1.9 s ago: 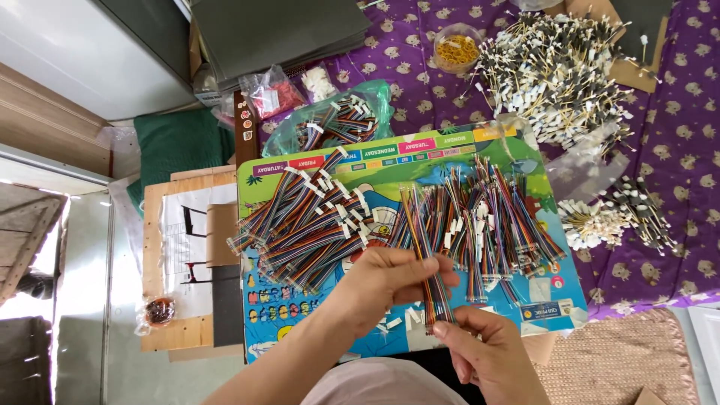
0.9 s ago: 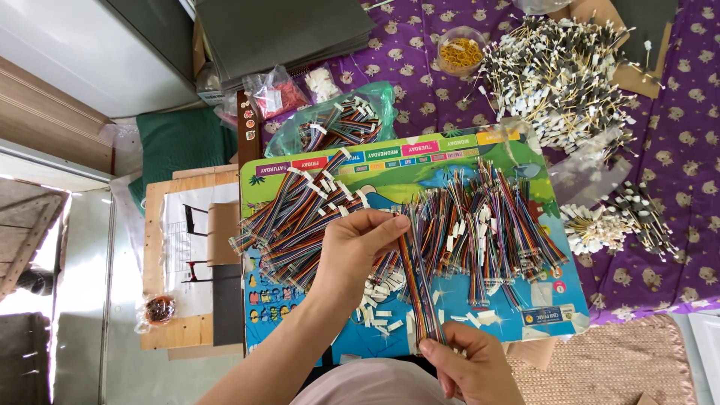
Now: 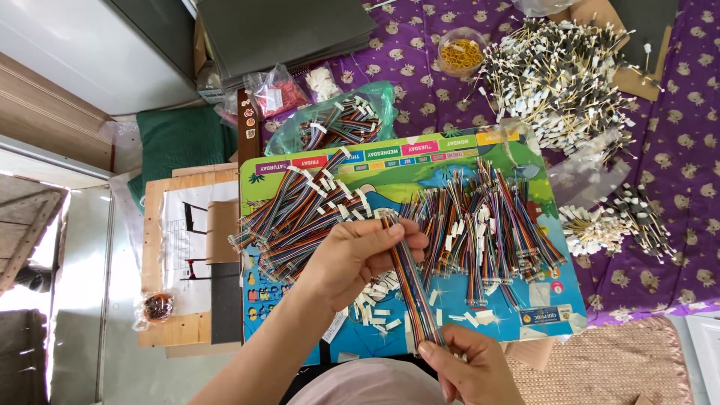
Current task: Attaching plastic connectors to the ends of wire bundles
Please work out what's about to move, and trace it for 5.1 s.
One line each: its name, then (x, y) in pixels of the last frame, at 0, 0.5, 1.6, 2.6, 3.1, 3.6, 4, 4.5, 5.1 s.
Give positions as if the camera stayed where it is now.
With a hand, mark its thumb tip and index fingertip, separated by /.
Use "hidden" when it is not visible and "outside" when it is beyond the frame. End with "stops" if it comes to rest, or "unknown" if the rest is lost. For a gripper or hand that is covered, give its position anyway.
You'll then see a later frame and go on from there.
multicolored wire bundle: (409, 281) (406, 330) (410, 333) (410, 335) (410, 342) (406, 338) (397, 334) (384, 318) (377, 322)
handful of white plastic connectors: hidden hidden (480, 295) hidden hidden hidden hidden hidden (467, 312)
left hand: (399, 232)/(416, 229) (445, 303)/(415, 322) (448, 296)/(438, 318) (446, 295)/(431, 319) (443, 307)/(440, 320) (435, 304)/(441, 316) (434, 298)/(442, 301) (435, 285)/(430, 306) (420, 293)/(425, 307)
right hand: (423, 344)/(423, 362) (446, 270)/(438, 274) (445, 286)/(435, 277) (444, 283)/(434, 279) (439, 277)/(429, 278) (432, 265)/(409, 273) (427, 263)/(408, 267) (442, 256)/(424, 254) (460, 282)/(446, 276)

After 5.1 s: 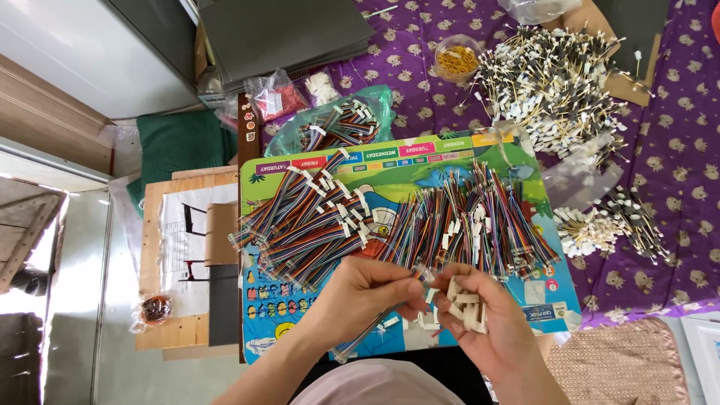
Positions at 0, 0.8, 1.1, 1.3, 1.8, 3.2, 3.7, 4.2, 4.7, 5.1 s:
multicolored wire bundle: (380, 317) (379, 328) (376, 331) (365, 331) (361, 325) (387, 311) (383, 298) (382, 292) hidden hidden
handful of white plastic connectors: (467, 309) (465, 317) (465, 327) (476, 334) (479, 337) (462, 307) (460, 307) (450, 299) stops
white plastic connector: hidden (433, 303) (424, 303) (433, 305) (430, 313) (420, 306) (417, 300) (409, 293) hidden hidden
left hand: (422, 288)/(427, 302) (423, 314)/(429, 325) (424, 324)/(428, 334) (415, 324)/(413, 335) (416, 322)/(411, 332) (404, 301)/(394, 323) (397, 304)/(379, 321) (400, 295)/(383, 315) (409, 287)/(389, 288) (418, 281)/(418, 278)
right hand: (460, 280)/(446, 274) (435, 310)/(425, 292) (432, 311)/(425, 299) (437, 313)/(431, 302) (437, 317)/(429, 304) (423, 311)/(424, 300) (419, 310)/(421, 298) (412, 298)/(411, 293) (427, 285)/(428, 298) (425, 293)/(437, 316)

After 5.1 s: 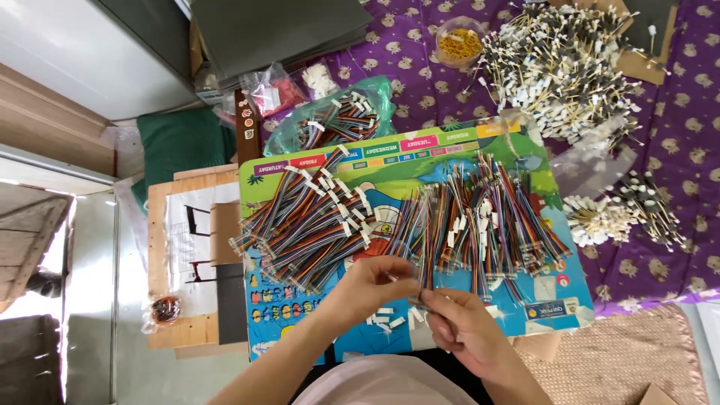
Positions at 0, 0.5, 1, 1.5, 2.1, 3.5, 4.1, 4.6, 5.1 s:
multicolored wire bundle: (428, 247) (426, 254) (405, 253) (398, 312) (395, 335) (379, 339) (384, 336) (385, 340) (381, 342)
handful of white plastic connectors: (454, 300) (459, 309) (452, 319) (464, 301) (480, 276) (470, 294) (480, 296) (488, 298) (481, 298)
left hand: (417, 284)/(417, 280) (427, 298)/(436, 290) (414, 257)/(420, 273) (440, 281)/(436, 302) (434, 307)/(441, 316) (427, 304)/(431, 316) (429, 302)/(430, 319) (430, 308)/(433, 326) (429, 303)/(434, 316)
right hand: (425, 294)/(438, 317) (424, 299)/(425, 322) (414, 311)/(421, 338) (463, 270)/(441, 280) (443, 263)/(422, 279) (437, 273)/(442, 324) (452, 277)/(429, 298) (445, 286)/(467, 335) (441, 276)/(412, 285)

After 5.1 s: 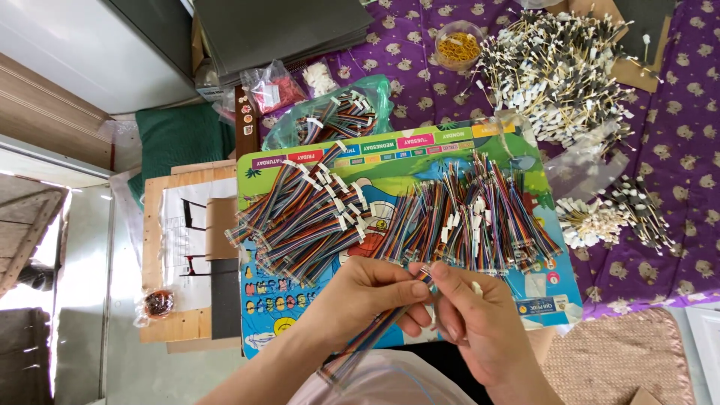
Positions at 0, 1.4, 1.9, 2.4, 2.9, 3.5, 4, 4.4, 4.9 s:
multicolored wire bundle: (377, 328) (359, 317) (360, 336) (353, 320) (341, 315) (341, 316) (338, 314) (333, 319) (355, 303)
handful of white plastic connectors: (476, 289) (448, 285) (451, 289) (455, 298) (458, 296) (461, 297) (458, 299) (444, 305) (445, 303)
white plastic connector: hidden hidden (417, 296) (420, 297) (414, 300) (415, 302) (413, 303) (402, 303) (405, 296)
left hand: (425, 290)/(430, 304) (403, 295)/(412, 302) (413, 330)/(416, 342) (403, 313)/(404, 324) (394, 309)/(392, 323) (396, 313)/(391, 328) (396, 314)/(387, 327) (398, 316)/(379, 327) (390, 300)/(370, 324)
right hand: (437, 266)/(409, 276) (418, 279)/(408, 271) (418, 299)/(404, 267) (424, 296)/(414, 286) (420, 302)/(415, 292) (422, 305)/(415, 292) (415, 307)/(412, 298) (403, 310)/(405, 301) (404, 301)/(405, 293)

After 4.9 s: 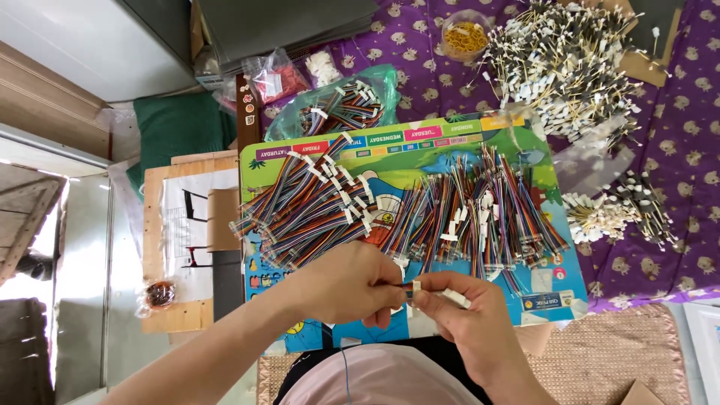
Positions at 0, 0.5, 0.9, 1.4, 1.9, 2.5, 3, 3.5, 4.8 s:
multicolored wire bundle: (366, 298) (358, 274) (386, 285) (408, 291) (363, 288) (357, 274) (353, 278) (358, 273) (316, 232)
handful of white plastic connectors: (456, 298) hidden hidden hidden (472, 294) (464, 295) (459, 297) (465, 296) hidden
white plastic connector: (416, 291) (430, 279) (427, 286) (431, 291) (433, 291) (429, 286) (425, 285) (431, 286) hidden
left hand: (402, 296)/(382, 319) (395, 363)/(391, 369) (383, 360)/(384, 368) (410, 295)/(387, 301) (399, 284)/(385, 302) (415, 292)/(397, 291) (421, 299)/(397, 293) (405, 281)/(384, 297) (348, 256)/(358, 255)
right hand: (414, 296)/(415, 288) (433, 281)/(430, 273) (430, 287)/(428, 281) (433, 292)/(430, 284) (437, 295)/(431, 282) (431, 293)/(430, 283) (427, 292)/(424, 280) (432, 291)/(429, 282) (434, 291)/(420, 295)

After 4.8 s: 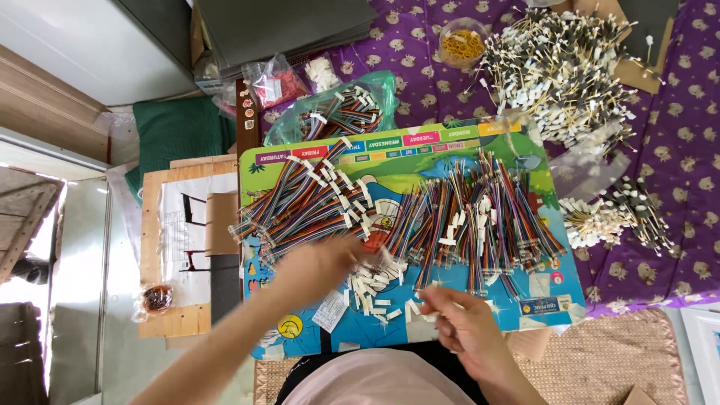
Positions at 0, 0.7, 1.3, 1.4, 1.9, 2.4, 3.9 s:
multicolored wire bundle: (401, 223) (408, 231) (390, 254) (388, 259) (388, 314) (383, 323) (389, 317)
left hand: (347, 257)/(357, 256) (392, 253)/(385, 265) (410, 252)/(416, 262) (388, 221)/(400, 229) (432, 286)/(424, 300) (429, 291)/(432, 294) (416, 317)/(422, 326)
right hand: (432, 292)/(418, 296) (408, 272)/(395, 276) (405, 304)/(398, 315) (405, 314)/(404, 330) (431, 256)/(417, 261) (426, 267)/(420, 264) (421, 300)/(417, 294)

